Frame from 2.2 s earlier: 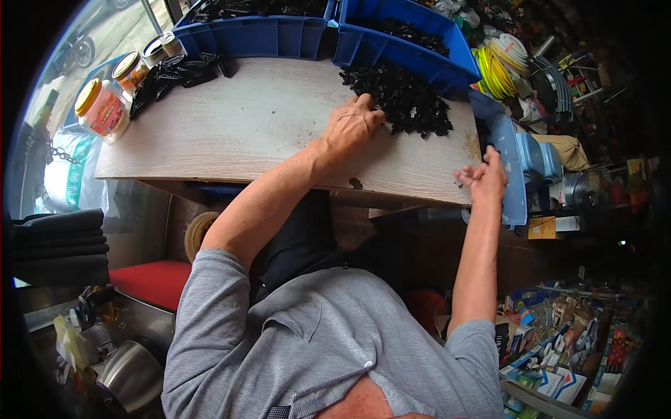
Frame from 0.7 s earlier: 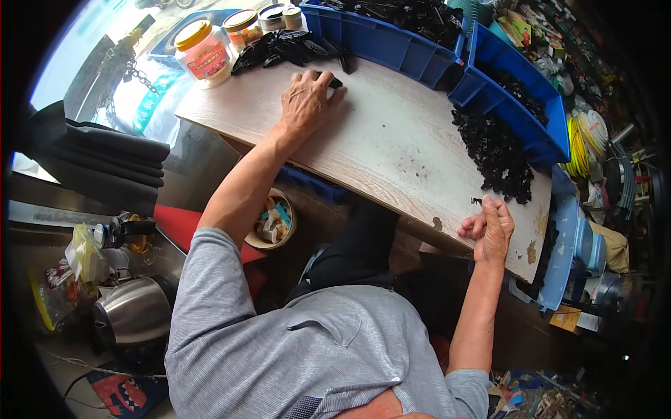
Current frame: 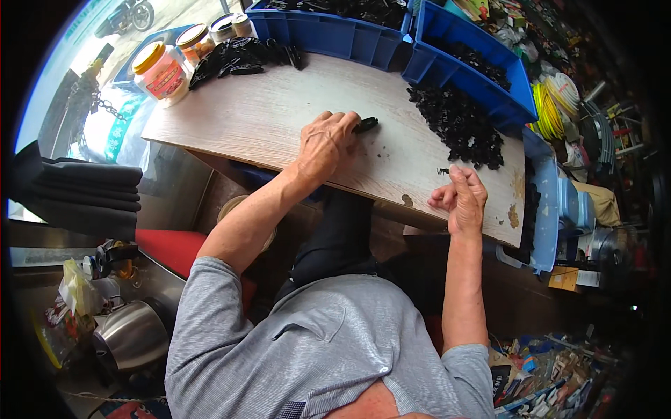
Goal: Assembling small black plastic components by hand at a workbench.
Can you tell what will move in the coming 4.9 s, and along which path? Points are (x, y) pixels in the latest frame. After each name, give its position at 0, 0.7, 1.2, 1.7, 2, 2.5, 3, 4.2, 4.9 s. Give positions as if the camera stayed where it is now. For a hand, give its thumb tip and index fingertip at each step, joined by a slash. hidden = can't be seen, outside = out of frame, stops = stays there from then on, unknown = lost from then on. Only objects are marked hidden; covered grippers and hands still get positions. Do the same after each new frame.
oblong black plastic housing: (363, 126) (419, 171) (424, 173) (423, 180) (469, 182) hidden hidden hidden hidden
oblong black plastic housing: hidden hidden hidden hidden hidden hidden hidden (324, 97) (428, 167)
small black plastic clip: hidden hidden hidden hidden hidden (446, 148) (445, 165) stops
left hand: (352, 137)/(352, 129) (424, 177)/(423, 168) (425, 168)/(422, 171) (422, 173)/(422, 177) (441, 162)/(436, 152) (435, 152)/(441, 146) (436, 168)/(439, 162) (311, 109)/(312, 97) (430, 174)/(430, 163)
right hand: (454, 167)/(453, 173) (442, 168)/(441, 166) (435, 165)/(434, 165) (432, 171)/(433, 189) (488, 178)/(481, 190) (507, 178)/(501, 180) (454, 164)/(452, 165) (457, 166)/(455, 170) (453, 165)/(451, 164)

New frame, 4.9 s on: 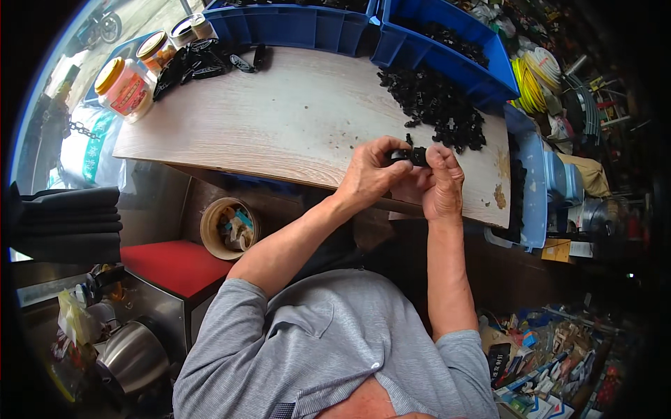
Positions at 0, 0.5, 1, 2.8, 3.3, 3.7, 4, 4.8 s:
oblong black plastic housing: (406, 155) (413, 162) (415, 167) hidden hidden hidden hidden hidden
oblong black plastic housing: (260, 57) (260, 57) (260, 57) (260, 57) (274, 58) (284, 59) (301, 83) (327, 105)
small black plastic clip: (409, 139) (409, 139) (409, 139) (422, 162) stops
left hand: (408, 162)/(408, 151) (411, 156)/(408, 155) (408, 162)/(409, 159) (414, 158)/(413, 158) (268, 59)/(261, 51) (281, 67)/(278, 51) (304, 85)/(298, 67) (326, 114)/(326, 98)
right hand: (432, 151)/(430, 149) (424, 154)/(424, 152) (425, 160)/(424, 178) (429, 162)/(428, 157) (436, 160)/(433, 164) stops

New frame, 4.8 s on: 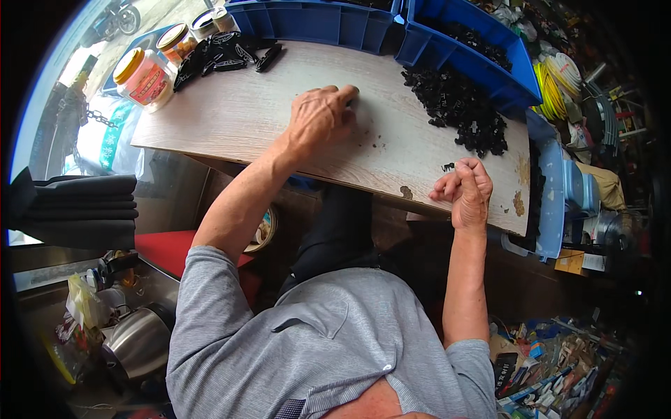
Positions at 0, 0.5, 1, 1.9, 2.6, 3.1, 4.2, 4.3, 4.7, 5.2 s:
oblong black plastic housing: (350, 102) (387, 135) (437, 166) (444, 167) (453, 176) hidden hidden hidden hidden hidden
oblong black plastic housing: (268, 58) (268, 58) (268, 58) (268, 58) (268, 58) (268, 58) (268, 58) (268, 58) (274, 52) (326, 84)
left hand: (349, 110)/(349, 94) (374, 137)/(375, 122) (441, 173)/(440, 162) (438, 155)/(437, 161) (435, 144)/(431, 139) (431, 131)/(435, 124) (441, 157)/(440, 160) (425, 142)/(423, 140) (270, 55)/(265, 59) (324, 95)/(321, 88)
right hand: (460, 162)/(457, 165) (460, 161)/(457, 161) (462, 164)/(460, 161) (452, 161)/(452, 159) (466, 172)/(464, 187) (521, 160)/(511, 161) (453, 158)/(450, 155) (457, 160)/(454, 160) (458, 158)/(456, 162) (462, 157)/(458, 156)

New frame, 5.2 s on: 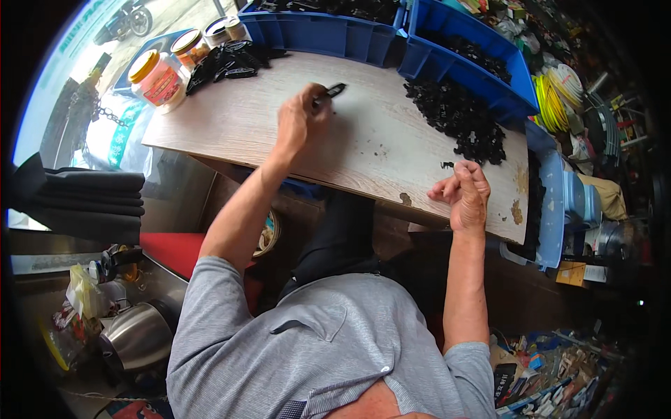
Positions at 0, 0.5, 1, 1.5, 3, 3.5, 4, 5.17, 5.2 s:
oblong black plastic housing: (329, 94) (430, 172) (438, 175) (438, 181) hidden hidden hidden hidden hidden
oblong black plastic housing: (241, 73) (241, 73) (241, 73) (241, 73) (241, 73) (241, 73) (241, 73) (319, 98) (330, 106)
small black plastic clip: hidden hidden hidden hidden hidden hidden (462, 152) (443, 159) (442, 157)
left hand: (327, 105)/(324, 98) (438, 181)/(437, 171) (435, 164)/(434, 170) (434, 173)/(432, 170) (418, 159)/(420, 145) (452, 147)/(454, 144) (454, 153)/(454, 148) (317, 109)/(313, 97) (330, 115)/(327, 104)
right hand: (459, 165)/(455, 163) (452, 167)/(452, 164) (449, 169)/(450, 164) (449, 170)/(451, 189) (458, 154)/(460, 150) (464, 151)/(463, 148) (464, 153)/(466, 151) (453, 160)/(451, 159) (453, 160)/(451, 158)

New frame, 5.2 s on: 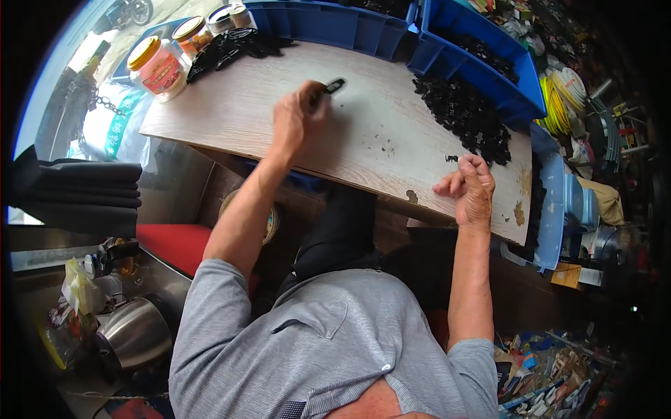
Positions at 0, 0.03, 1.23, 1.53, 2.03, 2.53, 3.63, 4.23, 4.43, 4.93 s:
oblong black plastic housing: (328, 89) (340, 98) (426, 166) (430, 173) hidden hidden hidden hidden hidden hidden
small black plastic clip: hidden hidden hidden hidden hidden hidden (444, 152) (443, 165) stops
left hand: (326, 100)/(322, 88) (339, 107)/(336, 96) (424, 157)/(423, 161) (424, 164)/(425, 163) (425, 173)/(427, 169) (463, 159)/(465, 154) (436, 154)/(437, 154) (437, 162)/(438, 165) (392, 130)/(388, 120) (241, 63)/(232, 59)
right hand: (461, 160)/(460, 159) (462, 159)/(460, 158) (437, 162)/(436, 175) (443, 171)/(443, 187) (536, 176)/(528, 179) (484, 162)/(483, 170) (455, 162)/(454, 155) (449, 163)/(448, 163) stops

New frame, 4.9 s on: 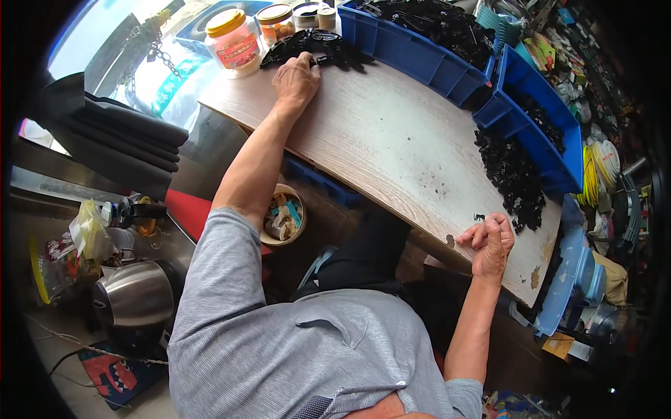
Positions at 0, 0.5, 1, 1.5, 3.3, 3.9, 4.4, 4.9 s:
oblong black plastic housing: (318, 61) (378, 120) (414, 159) (473, 216) hidden hidden hidden hidden
oblong black plastic housing: hidden (373, 89) (373, 89) (373, 89) (430, 136) (433, 142) stops
small black plastic clip: hidden hidden hidden hidden (513, 220) (506, 222) (484, 222) (479, 221)
left hand: (317, 66)/(309, 59) (387, 130)/(381, 113) (414, 167)/(415, 155) (477, 227)/(477, 216) (415, 125)/(411, 116) (486, 214)/(480, 213) (481, 215)/(479, 212) (434, 153)/(432, 130)
right hand: (490, 216)/(486, 219) (490, 215)/(486, 218) (494, 215)/(489, 212) (490, 220)/(493, 216) (514, 223)/(516, 221) (505, 227)/(505, 226) (483, 228)/(486, 220) (486, 226)/(487, 222)

